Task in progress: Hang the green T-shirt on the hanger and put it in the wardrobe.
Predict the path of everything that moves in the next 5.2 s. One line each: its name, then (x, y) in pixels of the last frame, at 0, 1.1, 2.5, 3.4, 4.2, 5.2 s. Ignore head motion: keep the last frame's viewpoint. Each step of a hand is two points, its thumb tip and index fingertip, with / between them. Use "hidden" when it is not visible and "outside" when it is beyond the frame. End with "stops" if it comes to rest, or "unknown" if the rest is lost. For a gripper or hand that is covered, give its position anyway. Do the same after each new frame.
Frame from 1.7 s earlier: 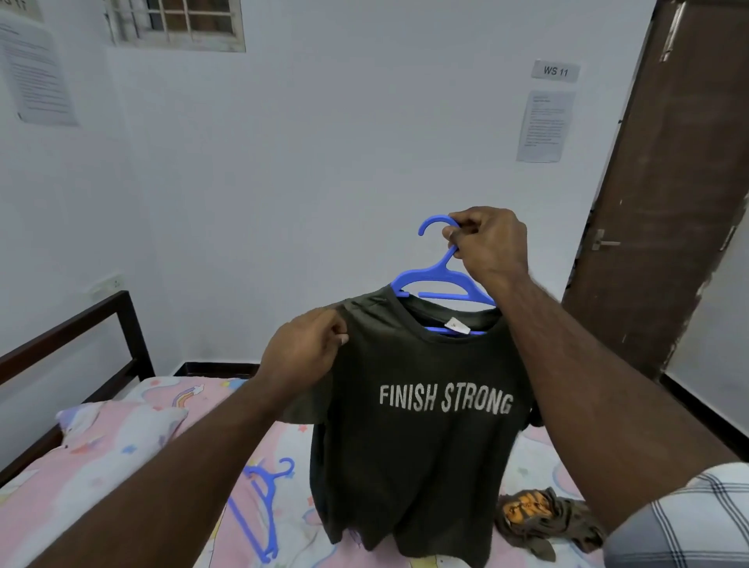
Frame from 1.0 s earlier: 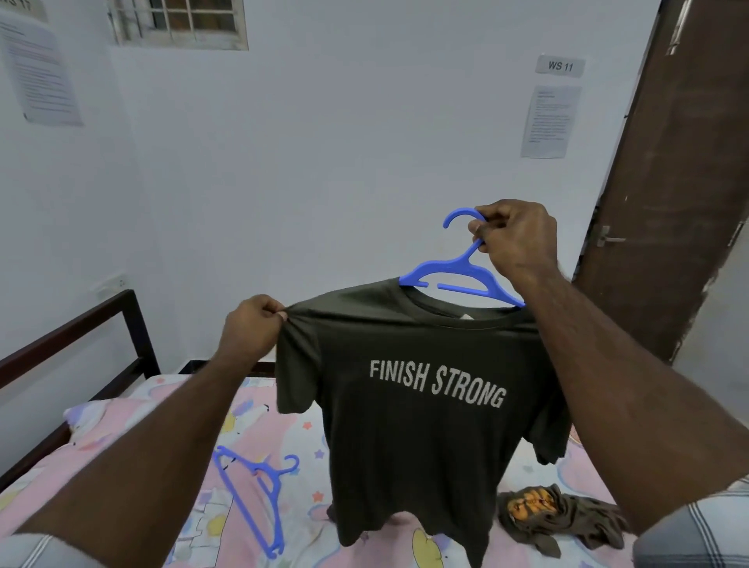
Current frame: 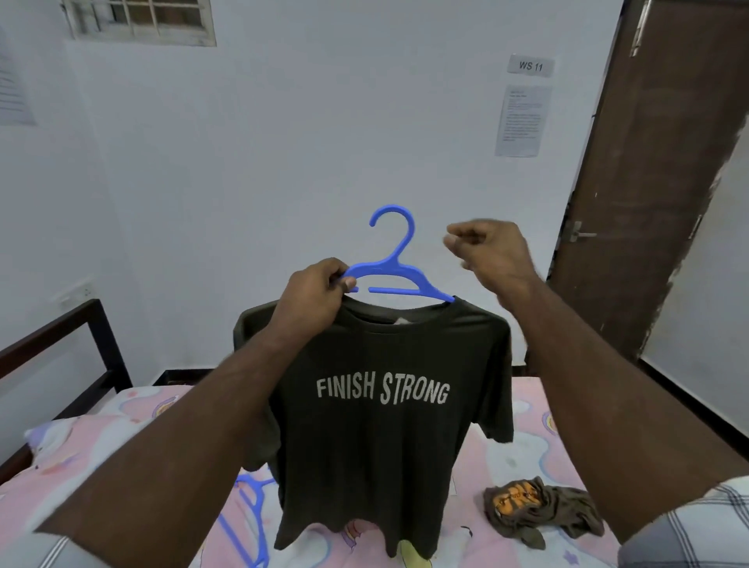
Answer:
green FINISH STRONG T-shirt: (374, 422) (340, 415) (294, 423) (347, 394) outside hidden
blue plastic hanger: (390, 272) (332, 257) (259, 223) (319, 199) outside hidden
left hand: (348, 277)/(350, 282) (294, 264)/(299, 273) (208, 245)/(214, 241) (176, 262)/(176, 231) unknown
right hand: (444, 238)/(448, 231) (421, 276)/(410, 277) (386, 265)/(387, 218) (440, 245)/(437, 195) (289, 272)/(255, 185) unknown

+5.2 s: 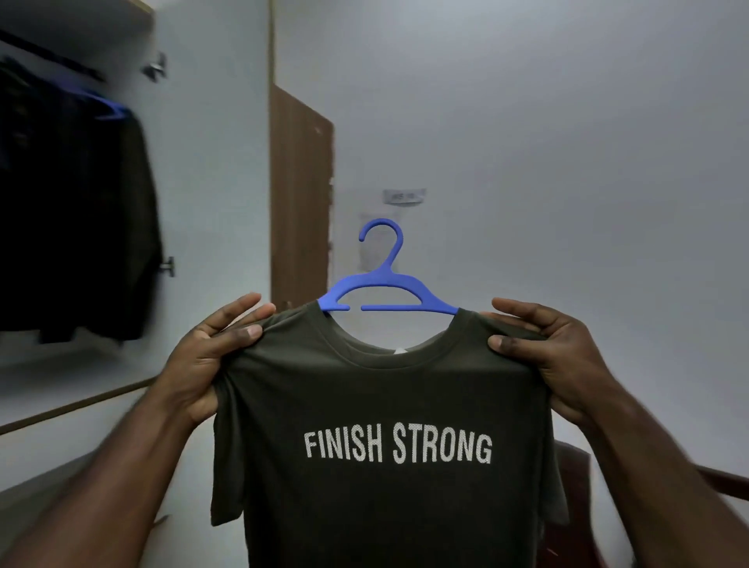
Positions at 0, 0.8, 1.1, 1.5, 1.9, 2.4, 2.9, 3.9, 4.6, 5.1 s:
green FINISH STRONG T-shirt: (392, 468) (16, 543) outside outside (55, 371) (35, 331) outside outside outside outside
blue plastic hanger: (383, 282) outside outside outside (10, 204) outside outside outside outside outside
left hand: (257, 334)/(261, 299) outside outside outside outside outside outside outside outside outside
right hand: (495, 346)/(494, 305) (159, 319)/(168, 266) (75, 293)/(86, 242) (98, 273)/(103, 236) (135, 249)/(136, 222) (97, 235)/(101, 214) (51, 216)/(53, 201) outside outside outside

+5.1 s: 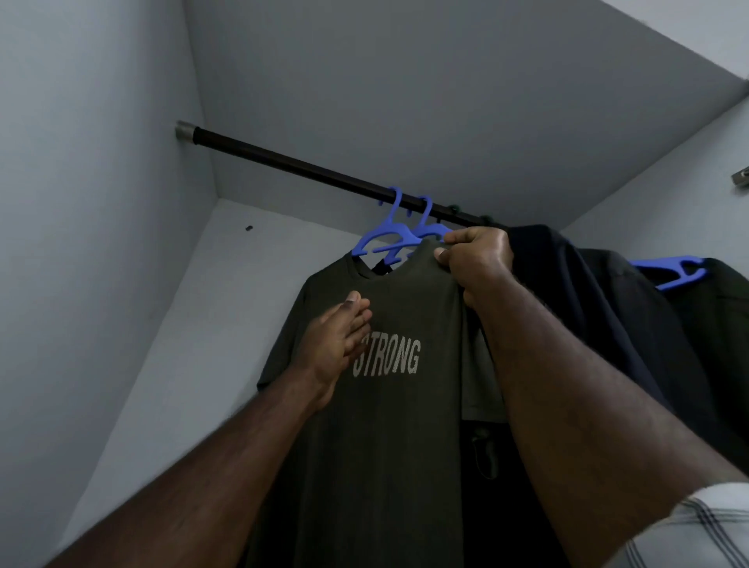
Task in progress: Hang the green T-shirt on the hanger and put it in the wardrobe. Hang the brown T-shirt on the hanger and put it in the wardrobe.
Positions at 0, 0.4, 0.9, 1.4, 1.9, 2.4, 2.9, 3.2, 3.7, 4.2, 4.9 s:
green FINISH STRONG T-shirt: (380, 416) (364, 426) (426, 493) (426, 493) (426, 493) hidden hidden hidden hidden hidden hidden
blue plastic hanger: (387, 231) (387, 228) (400, 216) (400, 216) (400, 216) hidden hidden hidden hidden hidden hidden
left hand: (358, 295)/(369, 299) (358, 317)/(370, 320) (428, 389)/(395, 339) (708, 535)/(504, 355) unknown
right hand: (435, 249)/(444, 237) (435, 249)/(457, 232) (501, 350)/(536, 268) outside/(712, 331) unknown

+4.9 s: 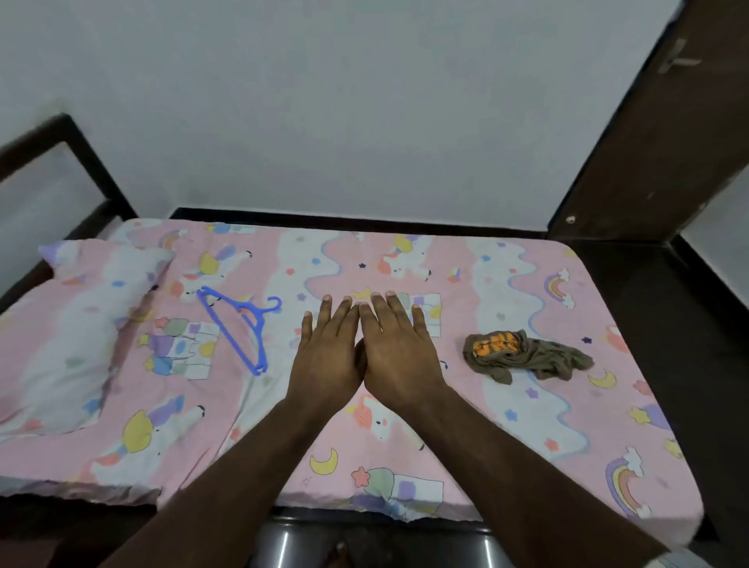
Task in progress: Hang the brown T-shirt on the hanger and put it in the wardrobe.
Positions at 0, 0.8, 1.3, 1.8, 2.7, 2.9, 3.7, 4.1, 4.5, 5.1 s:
brown T-shirt with orange print: (524, 355) (524, 355) (527, 346) (525, 345) (360, 251) (338, 319) (335, 342) (336, 342) (337, 324) (313, 256)
left hand: (361, 337)/(353, 301) (489, 338)/(486, 340) (496, 346)/(494, 350) (490, 336)/(486, 337) (377, 256)/(376, 267) (335, 338)/(334, 344) (338, 352)/(336, 351) (317, 348)/(323, 348) (300, 306)/(301, 306) (245, 200)/(256, 194)
right hand: (369, 344)/(364, 297) (556, 363)/(554, 370) (521, 347)/(517, 352) (515, 336)/(513, 345) (411, 247)/(403, 244) (380, 314)/(379, 324) (361, 345)/(360, 347) (366, 337)/(364, 330) (368, 306)/(372, 308) (358, 213)/(361, 214)

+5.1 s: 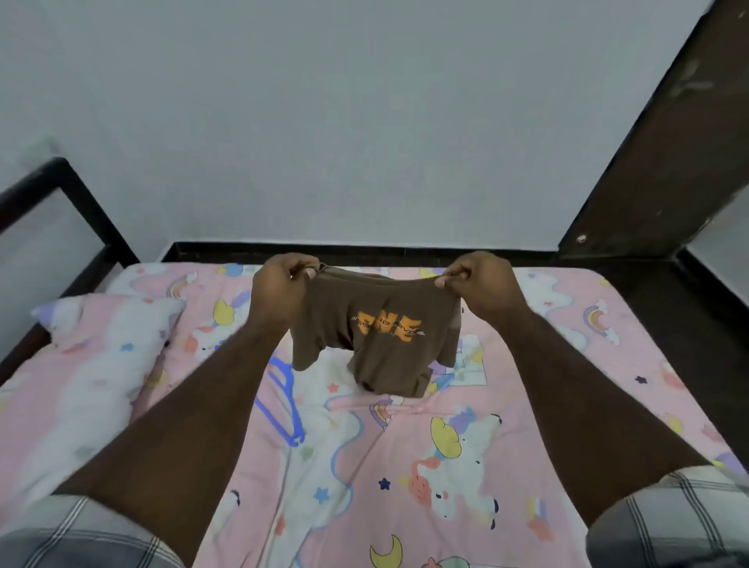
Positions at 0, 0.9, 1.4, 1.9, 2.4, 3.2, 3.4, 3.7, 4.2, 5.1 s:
brown T-shirt with orange print: (380, 329) (393, 384) (397, 410) (394, 426) (402, 423) stops
blue plastic hanger: (271, 380) (271, 380) (271, 380) (271, 380) (271, 380) (292, 356) (323, 332) (369, 321) (398, 320) (352, 321)
left hand: (305, 273)/(317, 265) (332, 306)/(328, 312) (347, 343)/(353, 337) (358, 367)/(348, 350) (288, 408)/(275, 403) (278, 384)/(281, 387) (313, 363)/(315, 365) (368, 353)/(371, 352) (414, 334)/(409, 335) (379, 327)/(374, 327)
right hand: (439, 282)/(443, 284) (487, 332)/(494, 326) (463, 345)/(458, 338) (429, 373)/(431, 347) (330, 399)/(331, 386) (309, 370)/(315, 375) (348, 333)/(349, 333) (391, 332)/(387, 332) (419, 330)/(416, 326) (426, 365)/(427, 373)

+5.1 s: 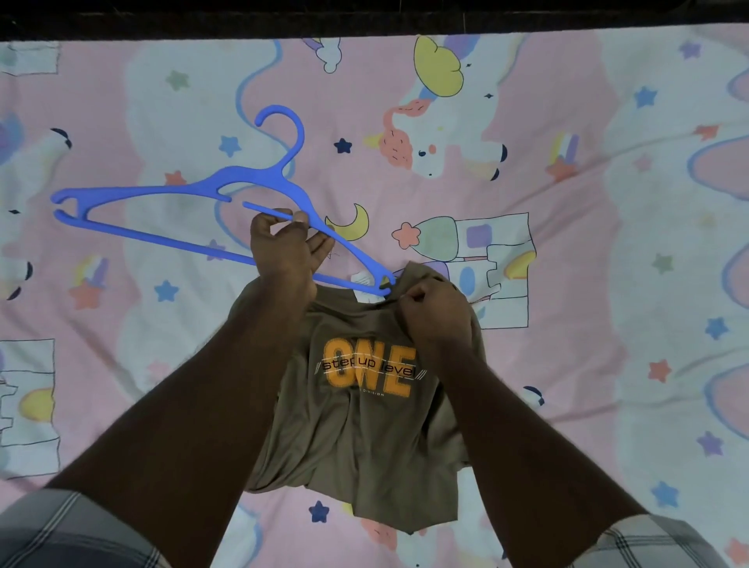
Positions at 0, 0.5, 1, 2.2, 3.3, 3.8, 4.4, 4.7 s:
blue plastic hanger: (243, 199) (274, 211) (303, 231) (369, 249) (360, 245) (368, 271) (363, 260) (368, 272)
left hand: (304, 216)/(293, 216) (331, 229)/(320, 228) (357, 248)/(350, 246) (366, 277)/(365, 278) (304, 278)/(308, 290) (270, 273)/(274, 279) (260, 278)/(266, 279) (255, 263)/(261, 264)
right hand: (411, 293)/(411, 306) (411, 283)/(408, 296) (425, 279)/(418, 281) (423, 237)/(422, 236) (324, 286)/(326, 268) (371, 311)/(364, 319) (351, 253)/(335, 234) (362, 268)/(344, 257)

